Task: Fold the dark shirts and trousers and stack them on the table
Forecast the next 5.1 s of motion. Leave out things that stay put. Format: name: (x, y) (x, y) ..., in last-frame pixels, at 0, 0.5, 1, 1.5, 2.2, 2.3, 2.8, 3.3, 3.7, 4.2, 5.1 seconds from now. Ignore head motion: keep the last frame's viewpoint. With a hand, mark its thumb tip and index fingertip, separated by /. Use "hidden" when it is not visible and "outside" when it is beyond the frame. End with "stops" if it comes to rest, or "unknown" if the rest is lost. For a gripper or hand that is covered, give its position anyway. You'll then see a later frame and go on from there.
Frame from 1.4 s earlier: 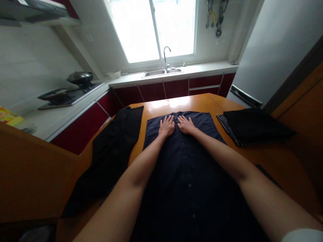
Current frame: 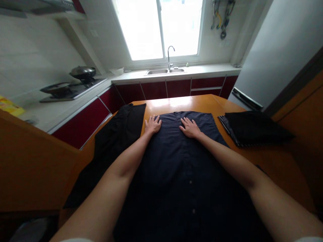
left hand: (161, 120)/(159, 116) (162, 120)/(159, 116) (162, 120)/(159, 116) (185, 156)/(185, 144) (191, 217)/(196, 190) outside/(206, 228) outside outside (115, 197)/(110, 188) (108, 197)/(102, 186) outside/(272, 236)
right hand: (180, 126)/(182, 119) (178, 120)/(179, 114) (179, 126)/(180, 119) (211, 149)/(209, 139) (226, 205)/(216, 182) outside/(210, 212) outside outside (177, 214)/(169, 191) (195, 203)/(186, 183) (289, 188)/(285, 184)

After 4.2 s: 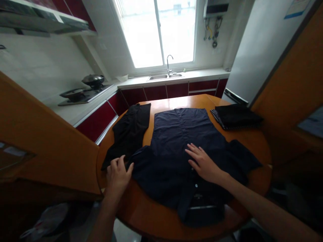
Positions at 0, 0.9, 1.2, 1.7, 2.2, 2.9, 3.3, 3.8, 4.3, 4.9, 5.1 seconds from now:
left hand: (131, 162)/(125, 157) (230, 185)/(239, 174) (202, 136)/(204, 131) (192, 135)/(191, 128) (190, 136)/(187, 127) (190, 136)/(186, 127) (183, 129)/(183, 120) (178, 124)/(181, 119) (176, 116)/(178, 112) (165, 115)/(162, 111) (182, 120)/(182, 114)
right hand: (190, 160)/(184, 150) (257, 152)/(255, 150) (213, 136)/(212, 129) (197, 121)/(197, 116) (191, 121)/(188, 115) (188, 114)/(186, 109) (186, 136)/(183, 129) (185, 139)/(182, 131) stops

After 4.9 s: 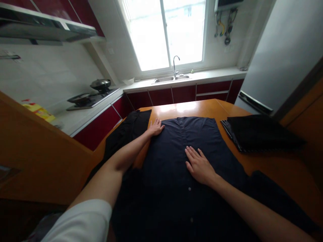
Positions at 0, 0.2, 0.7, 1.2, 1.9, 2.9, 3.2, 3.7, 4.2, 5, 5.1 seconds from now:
left hand: (166, 125)/(163, 120) (185, 133)/(185, 125) (198, 131)/(199, 124) (214, 134)/(218, 126) (182, 140)/(184, 132) (180, 154)/(180, 142) (163, 135)/(161, 128) (174, 126)/(173, 121) (182, 137)/(182, 131) unknown
right hand: (187, 163)/(184, 150) (187, 163)/(184, 150) (187, 162)/(185, 149) (187, 161)/(185, 149) (187, 162)/(185, 149) (184, 150)/(184, 140) (182, 151)/(183, 141) (182, 151)/(182, 141) (182, 149)/(186, 140) (193, 127)/(194, 121) (199, 121)/(202, 117)

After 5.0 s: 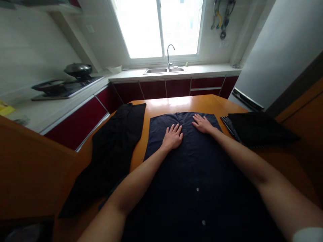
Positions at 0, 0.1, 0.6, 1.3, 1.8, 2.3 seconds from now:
right hand: (192, 124)/(193, 117) (199, 117)/(201, 113) (197, 141)/(197, 133) (185, 181)/(180, 164) (186, 182)/(179, 172) (183, 189)/(177, 182)

